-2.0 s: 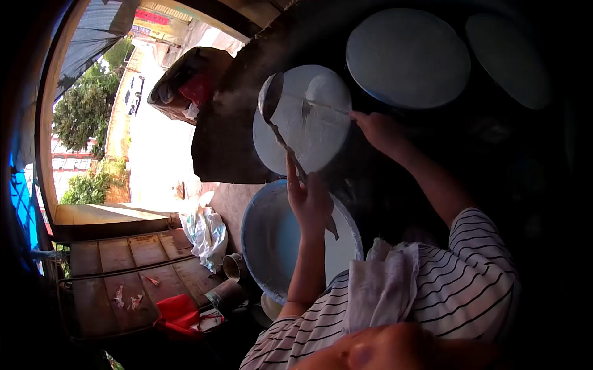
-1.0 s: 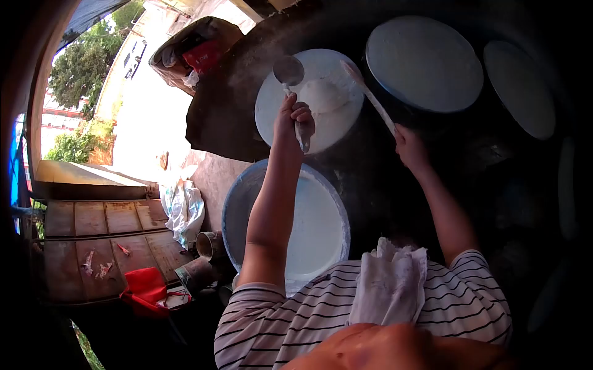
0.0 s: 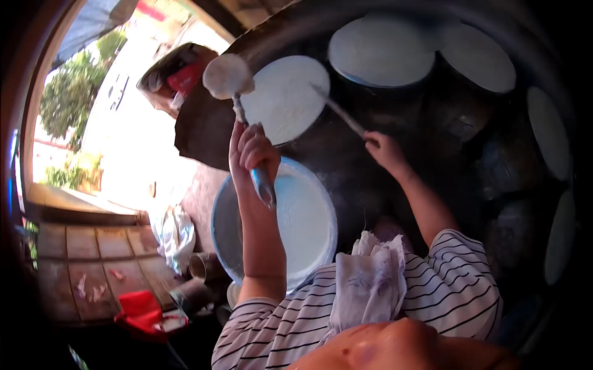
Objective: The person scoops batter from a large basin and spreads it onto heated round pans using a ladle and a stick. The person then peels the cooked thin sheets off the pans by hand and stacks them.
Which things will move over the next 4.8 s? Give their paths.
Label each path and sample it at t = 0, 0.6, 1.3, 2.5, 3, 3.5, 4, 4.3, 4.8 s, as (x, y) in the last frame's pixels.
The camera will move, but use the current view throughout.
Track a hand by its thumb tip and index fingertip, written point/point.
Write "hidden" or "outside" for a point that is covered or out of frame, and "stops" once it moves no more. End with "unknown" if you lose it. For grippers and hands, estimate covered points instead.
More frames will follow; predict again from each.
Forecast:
metal ladle: (241, 116) hidden (501, 359) (533, 315) (521, 328) (503, 337) (497, 341) (503, 336) hidden
long wooden spreading stick: (343, 113) outside (483, 369) (499, 362) (508, 350) (504, 356) (507, 350) (494, 358) (496, 343)
right hand: (362, 156)/(360, 147) outside (471, 362)/(475, 365) (484, 368)/(490, 366) (488, 363)/(495, 359) outside/(494, 366) outside/(490, 366) outside (483, 345)/(487, 344)

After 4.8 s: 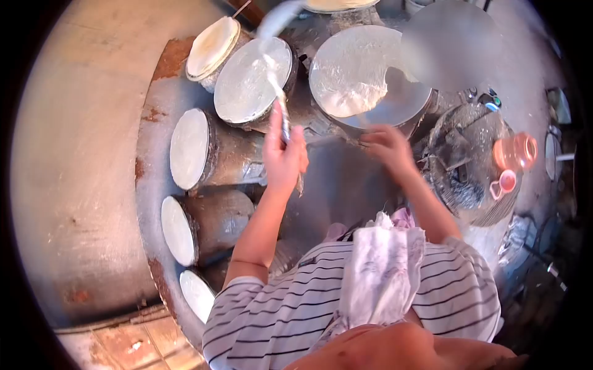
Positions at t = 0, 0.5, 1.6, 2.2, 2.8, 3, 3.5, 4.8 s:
metal ladle: (276, 88) (214, 131) (364, 81) (372, 70) (369, 76) (371, 101) (379, 123) (287, 341)
long wooden spreading stick: (364, 120) (356, 137) (417, 94) (434, 99) (415, 99) (406, 120) (411, 128) (163, 256)
left hand: (298, 129)/(276, 103) (242, 164)/(228, 135) (376, 114)/(358, 85) (383, 83)/(368, 67) (371, 71)/(363, 81) (378, 97)/(372, 108) (366, 112)/(375, 119) (293, 352)/(302, 352)
right hand: (375, 147)/(373, 137) (350, 153)/(357, 143) (433, 116)/(425, 117) (446, 130)/(444, 116) (446, 138)/(444, 128) (413, 160)/(412, 152) (440, 148)/(435, 142) (148, 255)/(153, 252)

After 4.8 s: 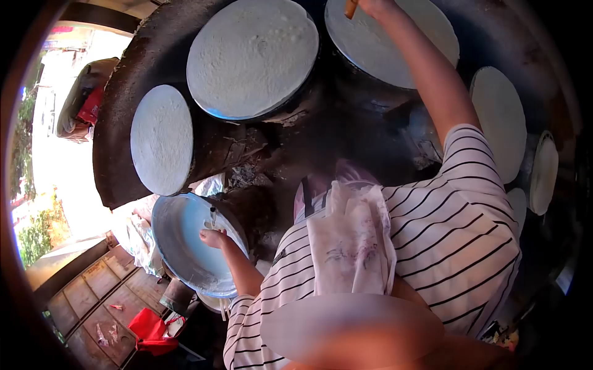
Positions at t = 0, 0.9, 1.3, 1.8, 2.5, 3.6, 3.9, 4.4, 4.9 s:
metal ladle: (213, 222) (212, 210) (215, 219) stops
long wooden spreading stick: (352, 6) outside outside (408, 14) outside (555, 149) (550, 165) (547, 177) (543, 194)
thin round cooked sheet: (252, 57) (252, 57) (252, 57) (245, 54) outside (500, 128) (479, 123) (486, 126) (515, 164)
thin round cooked sheet: (498, 124) (498, 124) (498, 124) (498, 124) (498, 124) hidden hidden hidden (532, 175)
left hand: (200, 231)/(201, 230) (193, 194)/(188, 189) (223, 145)/(211, 133) (247, 108)/(248, 103) outside (507, 84)/(500, 76) (504, 82)/(499, 74) (515, 91)/(510, 83) (539, 145)/(541, 146)
right hand: outside outside outside (379, 47)/(390, 73) (320, 25)/(329, 37) (536, 164)/(537, 171) (530, 184)/(530, 187) (527, 198)/(526, 199) (530, 193)/(533, 190)

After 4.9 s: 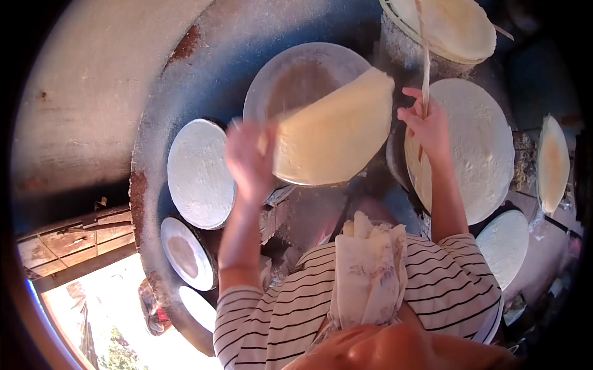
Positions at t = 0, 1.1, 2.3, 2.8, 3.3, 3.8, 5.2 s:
long wooden spreading stick: (426, 69) (450, 123) (495, 5) (508, 8) (279, 102) (179, 154) (423, 293)
thin round cooked sheet: (335, 134) (323, 90) outside (441, 14) (431, 10) stops
thin round cooked sheet: (335, 134) (333, 108) outside (449, 12) hidden hidden hidden
left hand: (271, 127)/(265, 131) (303, 117)/(293, 120) outside outside (152, 215)/(152, 215) (223, 238)/(216, 233) (389, 318)/(398, 311)
right hand: (403, 109)/(408, 93) (426, 180)/(436, 188) (460, 36)/(475, 47) (487, 35)/(492, 39) (335, 105)/(326, 93) (225, 169)/(218, 158) (429, 338)/(445, 336)

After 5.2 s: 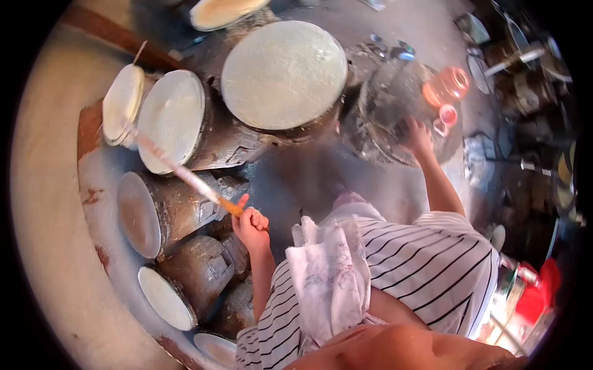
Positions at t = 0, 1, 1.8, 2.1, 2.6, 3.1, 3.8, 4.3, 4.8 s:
long wooden spreading stick: (185, 174) (136, 294) (144, 308) (157, 324) outside outside outside (138, 206) (137, 155)
steel wool scrubber: (405, 129) (133, 217) (138, 260) (166, 296) (225, 348) (256, 367) (157, 269) (293, 104) hidden
left hand: (252, 209)/(246, 197) (168, 288)/(165, 283) (158, 286)/(158, 285) (170, 307)/(170, 306) outside outside (224, 356)/(218, 354) (147, 201)/(142, 192) (172, 183)/(170, 176)
right hand: (408, 144)/(411, 119) (139, 220)/(134, 210) (140, 255)/(138, 255) (127, 194)/(123, 184) (225, 345)/(223, 348) (245, 364)/(245, 366) (161, 269)/(155, 265) (296, 121)/(294, 110) (301, 47)/(299, 44)

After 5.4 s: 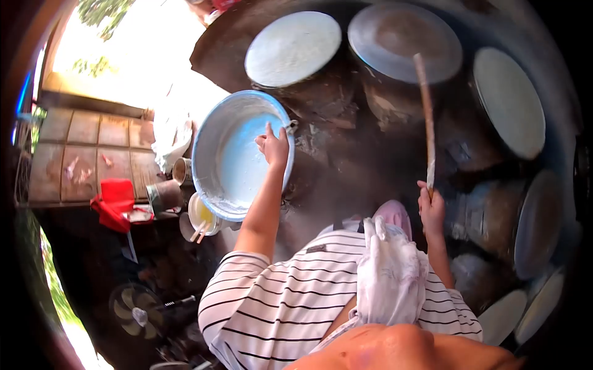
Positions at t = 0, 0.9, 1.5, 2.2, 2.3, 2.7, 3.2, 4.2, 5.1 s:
metal ladle: (276, 136) (279, 143) (252, 126) (194, 143) (181, 142) (201, 121) (385, 19) (406, 20) (372, 19)
long wooden spreading stick: (429, 125) (271, 130) (256, 120) (210, 133) (204, 118) (229, 110) (445, 101) (457, 41) (430, 23)
left hand: (282, 130)/(268, 124) (267, 145)/(263, 139) (233, 129)/(234, 140) (174, 156)/(172, 170) (162, 166)/(164, 182) (175, 140)/(173, 142) (380, 11)/(365, 24) (399, 20)/(405, 9) (364, 29)/(367, 15)
right hand: (423, 189)/(419, 185) (286, 137)/(286, 132) (277, 137)/(272, 125) (227, 142)/(226, 136) (235, 139)/(230, 132) (255, 139)/(250, 130) (426, 141)/(434, 127) (450, 76)/(456, 67) (436, 53)/(438, 45)

